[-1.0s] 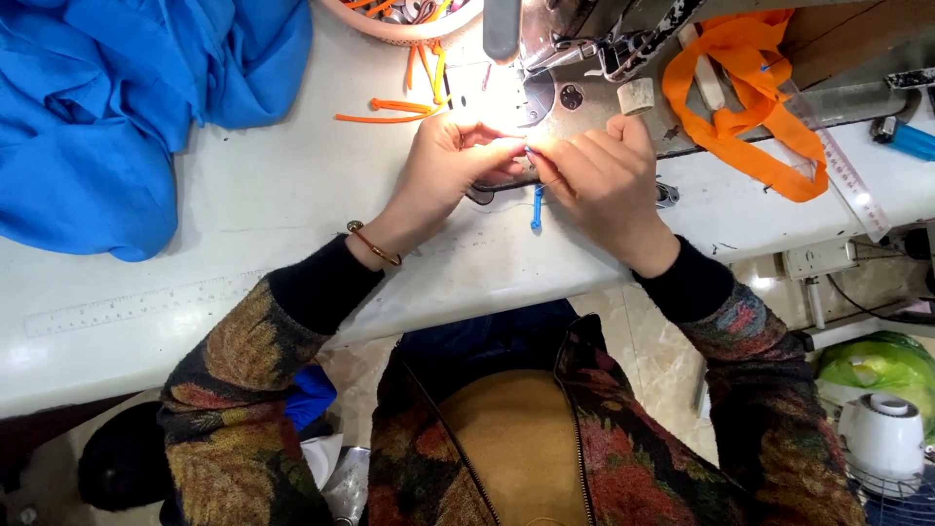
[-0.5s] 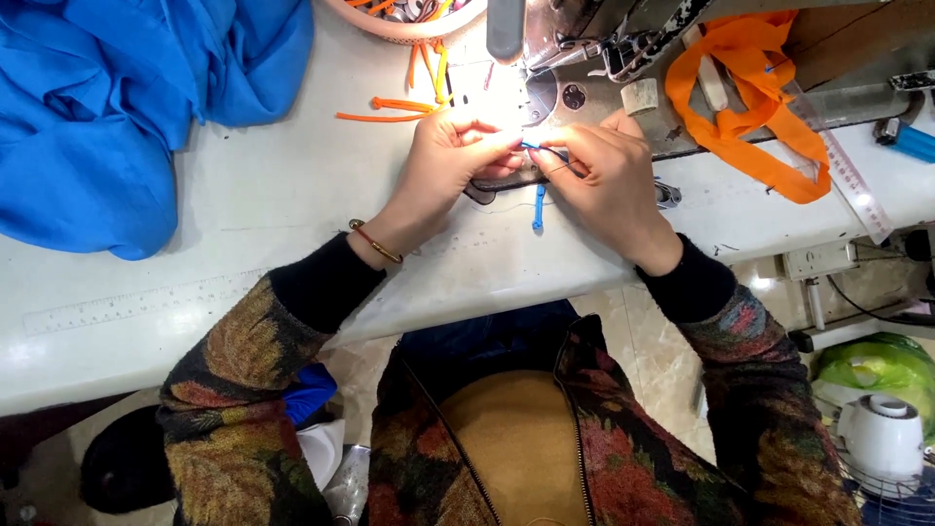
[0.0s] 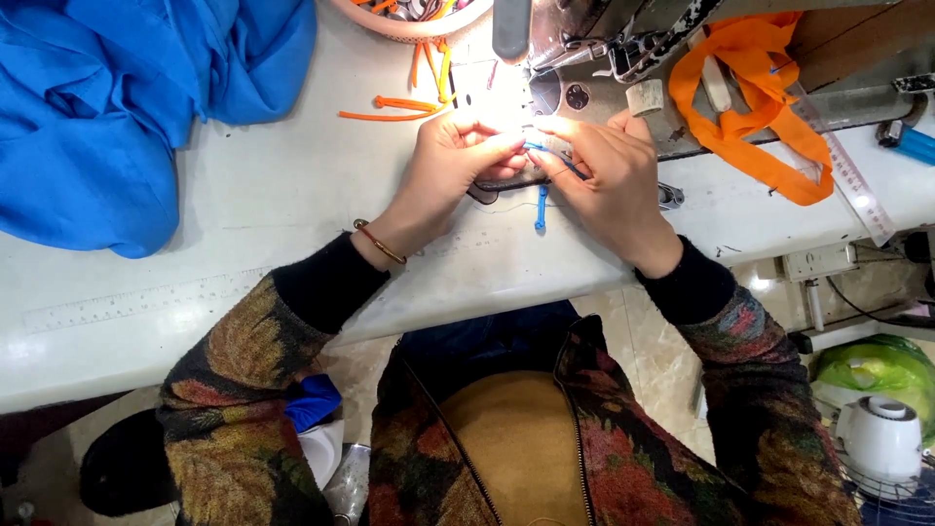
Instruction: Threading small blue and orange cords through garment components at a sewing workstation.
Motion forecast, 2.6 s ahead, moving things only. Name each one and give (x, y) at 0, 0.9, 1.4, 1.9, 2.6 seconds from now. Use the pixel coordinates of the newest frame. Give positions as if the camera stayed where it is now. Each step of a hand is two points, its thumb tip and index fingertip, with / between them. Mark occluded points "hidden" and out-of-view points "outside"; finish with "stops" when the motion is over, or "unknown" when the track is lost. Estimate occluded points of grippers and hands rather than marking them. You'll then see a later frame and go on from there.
left hand: (519, 139)/(515, 135) (525, 153)/(515, 117) (521, 150)/(522, 130) (516, 154)/(523, 146) (530, 154)/(527, 154)
right hand: (537, 151)/(541, 128) (557, 140)/(555, 136) (552, 146)/(553, 141) stops

